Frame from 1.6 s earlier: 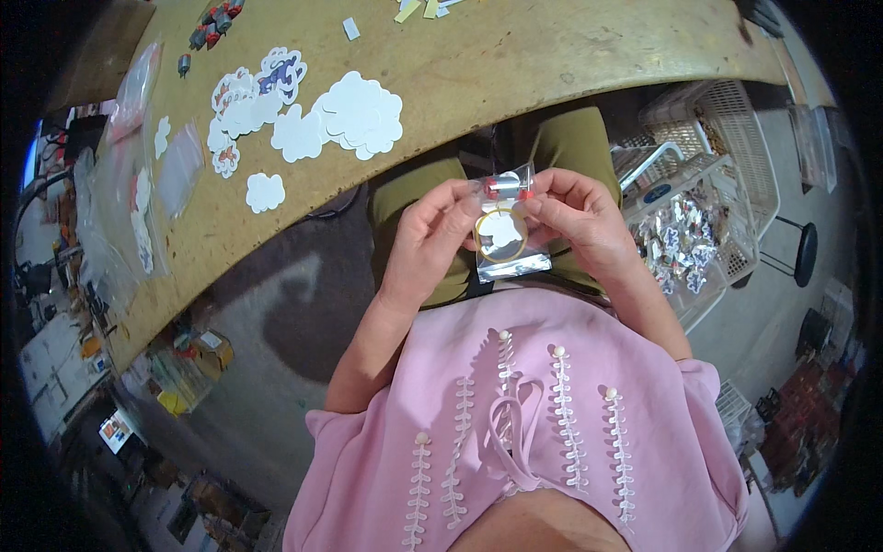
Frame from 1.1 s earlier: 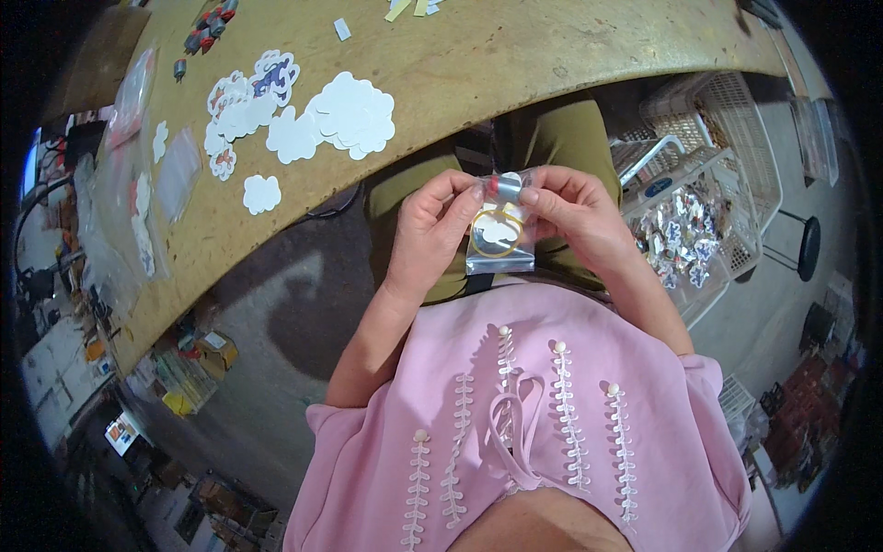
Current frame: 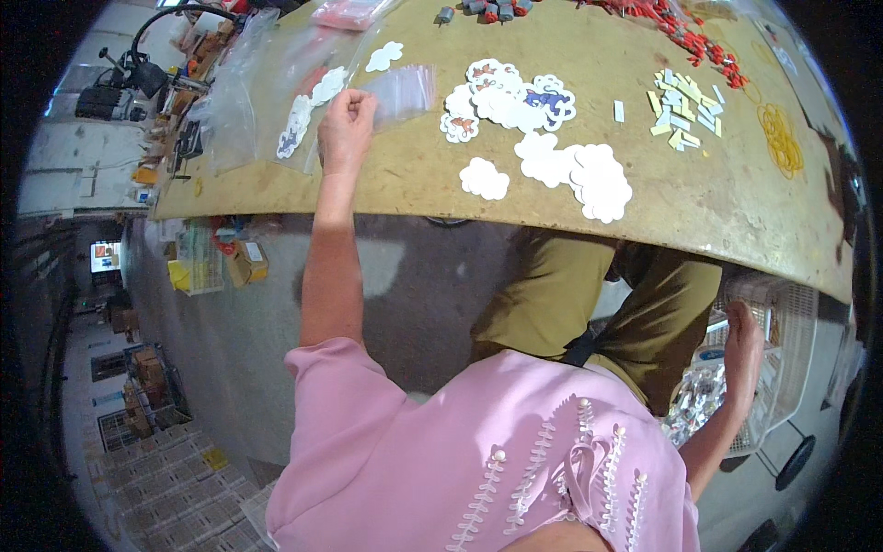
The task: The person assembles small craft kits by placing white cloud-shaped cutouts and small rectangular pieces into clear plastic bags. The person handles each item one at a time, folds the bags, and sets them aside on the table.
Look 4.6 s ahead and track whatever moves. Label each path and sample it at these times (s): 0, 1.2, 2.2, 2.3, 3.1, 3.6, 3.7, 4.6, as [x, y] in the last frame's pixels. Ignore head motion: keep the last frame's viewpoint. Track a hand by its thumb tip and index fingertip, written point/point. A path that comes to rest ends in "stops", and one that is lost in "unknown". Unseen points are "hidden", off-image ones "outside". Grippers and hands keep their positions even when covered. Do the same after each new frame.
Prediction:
small clear zip bag: [385, 98] [614, 311] [627, 305] [628, 306] [607, 322] [631, 305] [636, 296] [623, 303]
large cloud cutout with purple print: hidden hidden hidden hidden [587, 166] [591, 143] [584, 131] [608, 281]
left hand: [378, 97]/[367, 103] [570, 291]/[565, 282] [592, 320]/[596, 315] [591, 322]/[593, 317] [579, 193]/[596, 151] [578, 157]/[575, 148] [563, 128]/[562, 124] [584, 273]/[591, 261]
right hand: [736, 312]/[734, 306] [605, 322]/[601, 333] [635, 294]/[628, 304] [636, 295]/[634, 294] [616, 349]/[610, 329] [622, 333]/[621, 317] [630, 320]/[630, 306] [618, 319]/[612, 298]

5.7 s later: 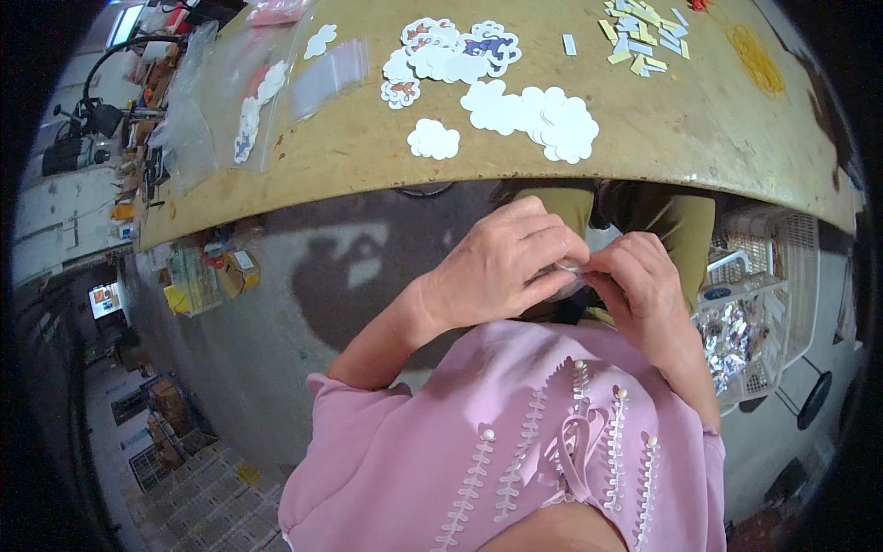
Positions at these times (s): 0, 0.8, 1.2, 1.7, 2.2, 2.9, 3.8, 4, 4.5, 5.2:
small clear zip bag: [570, 280] [554, 275] [559, 284] [563, 261] [557, 262] [555, 267] [566, 247] [565, 243] [582, 244] [600, 207]
small white cloud cutout: [433, 139] [443, 161] [443, 162] [459, 169] [558, 251] [540, 248] hidden hidden hidden hidden
small white cloud cutout: hidden hidden hidden [463, 177] [463, 177] [463, 177] [463, 177] [458, 164] [424, 58] hidden
left hand: [560, 276]/[573, 256] [450, 187]/[440, 164] [447, 183]/[439, 168] [454, 173]/[456, 164] [540, 259]/[542, 249] [536, 262]/[540, 239] [534, 262]/[539, 241] [468, 194]/[476, 179] [414, 62]/[418, 45] [563, 145]/[582, 117]
right hand: [590, 278]/[594, 266] [584, 294]/[579, 278] [584, 304]/[579, 290] [581, 295]/[583, 272] [576, 283]/[578, 269] [566, 299]/[569, 289] [576, 287]/[581, 267] [582, 281]/[587, 260] [603, 279]/[601, 260] [622, 249]/[624, 226]

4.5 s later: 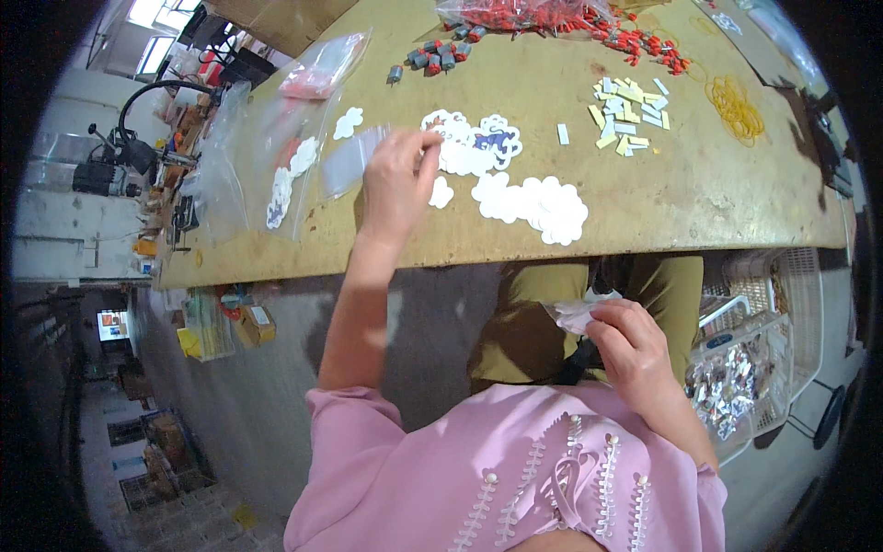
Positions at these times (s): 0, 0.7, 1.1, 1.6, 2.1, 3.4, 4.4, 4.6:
small clear zip bag: [578, 313] [590, 280] [597, 300] [621, 298] [627, 298] [697, 271] [685, 285] [669, 280]
small grey motor with red tip: hidden [572, 228] [610, 294] [624, 296] hidden hidden hidden hidden
small rectangular adhesive pad: hidden hidden hidden [586, 127] [629, 285] hidden hidden hidden
small red clip piece: hidden hidden hidden hidden hidden [716, 258] [692, 286] [678, 281]
yellow rubber band: hidden hidden hidden hidden hidden hidden [664, 69] [694, 209]
left hand: [430, 152]/[434, 136] [557, 230]/[572, 205] [603, 186]/[603, 175] [580, 136]/[583, 121] [620, 288]/[629, 276] [707, 260]/[724, 246] [655, 73]/[649, 68] [684, 205]/[688, 200]
right hand: [598, 343]/[595, 326] [612, 315]/[612, 295] [614, 330]/[614, 312] [630, 328]/[632, 312] [632, 319]/[637, 301] [700, 298]/[707, 283] [693, 312]/[701, 300] [679, 309]/[688, 295]

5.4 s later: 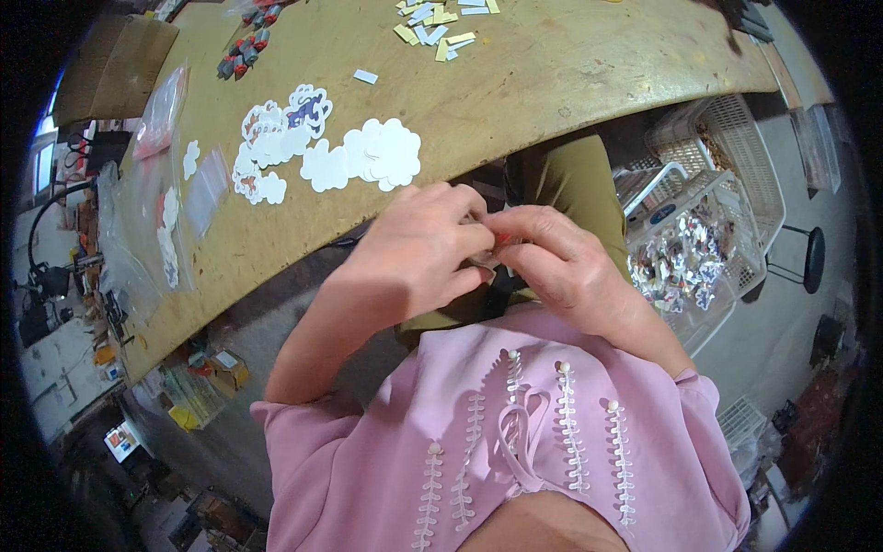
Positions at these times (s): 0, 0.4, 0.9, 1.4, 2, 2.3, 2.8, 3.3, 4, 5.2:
small clear zip bag: [495, 248] [485, 239] [494, 247] [505, 242] [492, 199] [503, 243] [521, 242] hidden hidden hidden
small clear zip bag: hidden hidden hidden hidden hidden hidden hidden [198, 201] [202, 208] [486, 240]
yellow rubber band: [502, 188] [478, 236] [509, 225] [514, 236] [500, 197] hidden hidden hidden hidden hidden
left hand: [479, 271]/[484, 240] [472, 269]/[471, 223] [466, 243]/[472, 239] [474, 258]/[485, 253] [462, 222]/[465, 217] [492, 236]/[489, 225] [484, 257]/[477, 256] [260, 192]/[258, 193] [193, 219]/[198, 216] [466, 260]/[462, 260]
right hand: [512, 271]/[511, 252] [512, 261]/[507, 244] [519, 241]/[513, 217] [542, 235]/[530, 225] [534, 205]/[532, 203] [517, 218]/[516, 218] [561, 221]/[554, 222] [722, 229]/[723, 224] [517, 216]/[506, 208] [472, 249]/[492, 264]

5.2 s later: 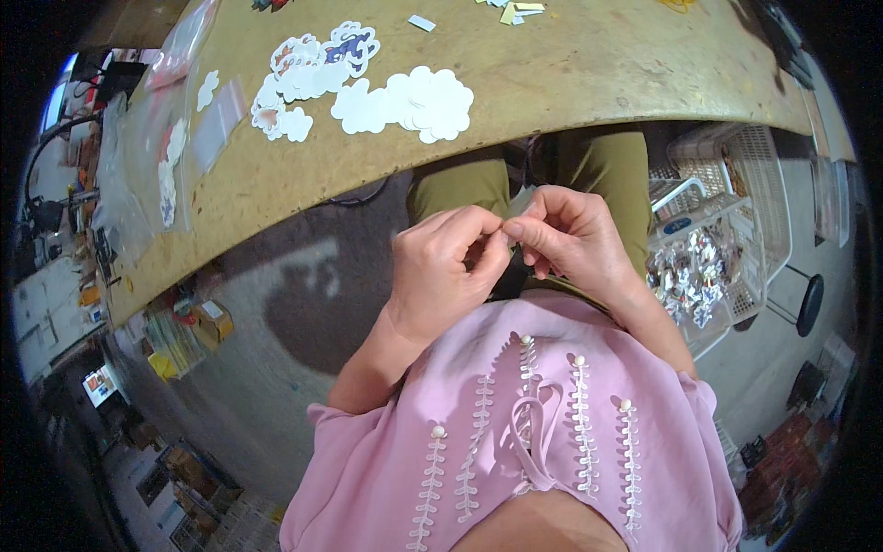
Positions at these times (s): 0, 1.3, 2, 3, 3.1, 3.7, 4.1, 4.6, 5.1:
small clear zip bag: [519, 214] [505, 238] [516, 223] [527, 215] [526, 216] [516, 215] [501, 227] [477, 228] [485, 228]
large cloud cutout with purple print: [441, 108] [439, 129] [438, 128] [513, 185] [509, 189] [489, 207] [482, 217] [473, 227] hidden
left hand: [495, 231]/[490, 230] [444, 159]/[442, 115] [446, 158]/[437, 129] [448, 195]/[450, 179] [450, 200]/[452, 183] [437, 208]/[450, 192] [459, 239]/[470, 224] [469, 242]/[475, 222] [393, 192]/[379, 160]
right hand: [504, 221]/[521, 240] [545, 260]/[528, 244] [542, 247]/[531, 232] [527, 225]/[510, 207] [525, 229]/[509, 210] [522, 237]/[504, 222] [507, 248]/[494, 235] [512, 242]/[497, 226] [518, 243]/[502, 231]

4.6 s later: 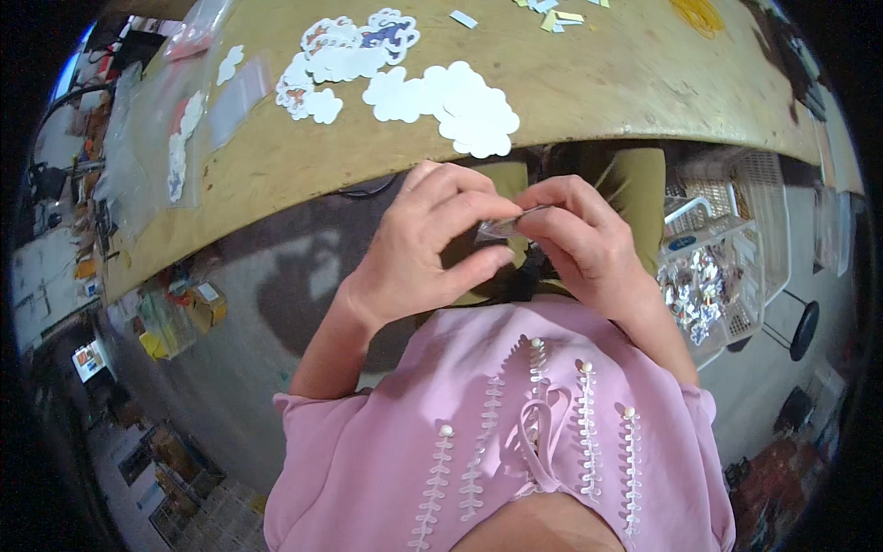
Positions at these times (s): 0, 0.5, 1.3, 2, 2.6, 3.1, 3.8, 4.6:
small clear zip bag: [502, 228] [507, 228] [492, 238] [506, 216] [523, 205] [543, 194] [564, 207] [561, 198]
small white cloud cutout: [323, 105] [323, 105] [335, 151] hidden hidden hidden hidden hidden
small grey motor with red tip: hidden hidden hidden outside outside [606, 163] [610, 203] [600, 188]
left hand: [492, 241]/[502, 221] [420, 183]/[409, 149] [340, 163]/[335, 157] [489, 238]/[492, 222] outside [522, 187]/[553, 168] [523, 17]/[518, 7] [443, 26]/[437, 20]
right hand: [534, 244]/[523, 227] [539, 246]/[526, 233] [531, 260]/[515, 243] [521, 255]/[513, 229] [551, 236]/[541, 215] [554, 224]/[548, 204] [589, 241]/[582, 221] [584, 229]/[582, 209]

